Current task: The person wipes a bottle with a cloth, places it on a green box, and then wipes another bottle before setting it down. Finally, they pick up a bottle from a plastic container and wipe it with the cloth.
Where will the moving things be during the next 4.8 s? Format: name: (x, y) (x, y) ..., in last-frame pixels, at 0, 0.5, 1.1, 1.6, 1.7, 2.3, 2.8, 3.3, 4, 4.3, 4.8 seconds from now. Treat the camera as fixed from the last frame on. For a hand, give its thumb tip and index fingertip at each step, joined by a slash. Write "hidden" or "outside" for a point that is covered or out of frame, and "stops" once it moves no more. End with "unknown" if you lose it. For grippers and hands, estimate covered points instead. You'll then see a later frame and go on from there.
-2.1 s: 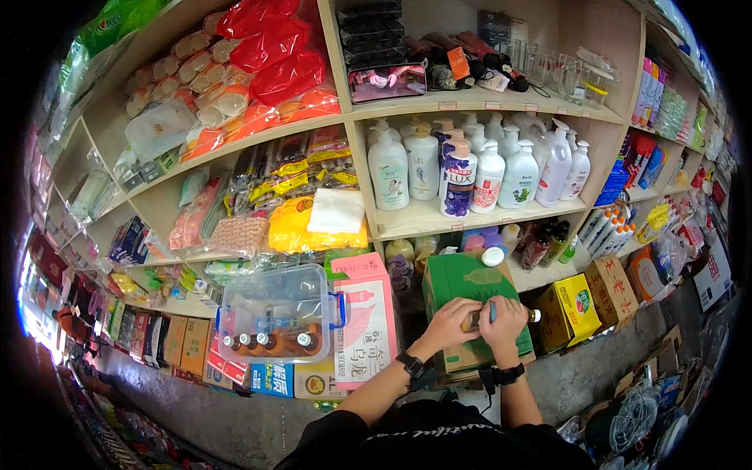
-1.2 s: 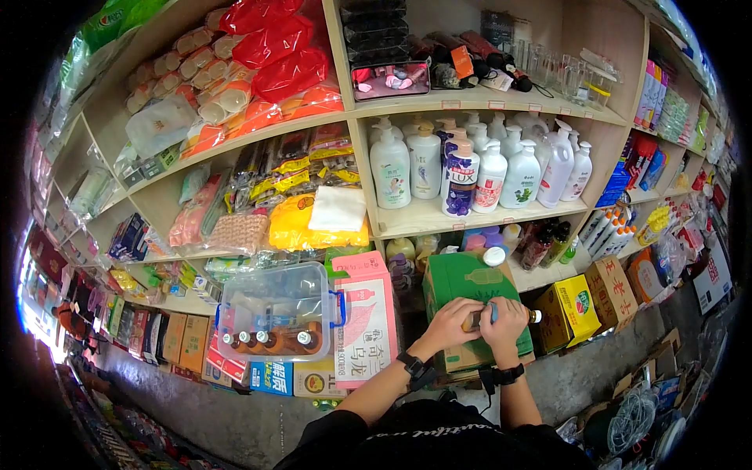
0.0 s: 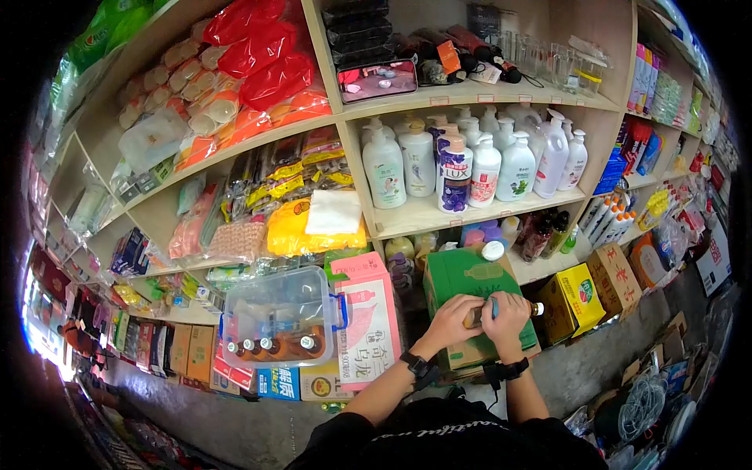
small blue cloth: (495, 307) (494, 307) (495, 307) (495, 306) (495, 306) (494, 307) (495, 308) (496, 306) (518, 309) stops
right hand: (490, 297)/(494, 296) (490, 297)/(494, 296) (490, 297)/(493, 296) (490, 297)/(493, 296) (491, 297)/(493, 296) (491, 298)/(494, 296) (491, 299)/(493, 296) (496, 300)/(497, 296) (522, 298)/(518, 297) stops

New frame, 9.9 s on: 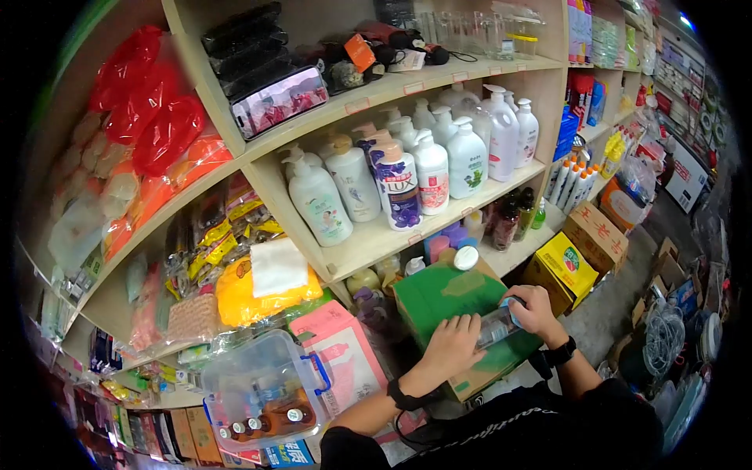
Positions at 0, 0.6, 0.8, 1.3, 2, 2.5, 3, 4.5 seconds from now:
right hand: (510, 300)/(504, 296) (509, 303)/(505, 298) (509, 302)/(504, 298) (510, 300)/(504, 297) (520, 289)/(519, 292) (515, 292)/(516, 292) (509, 299)/(506, 296) (510, 297)/(510, 296)

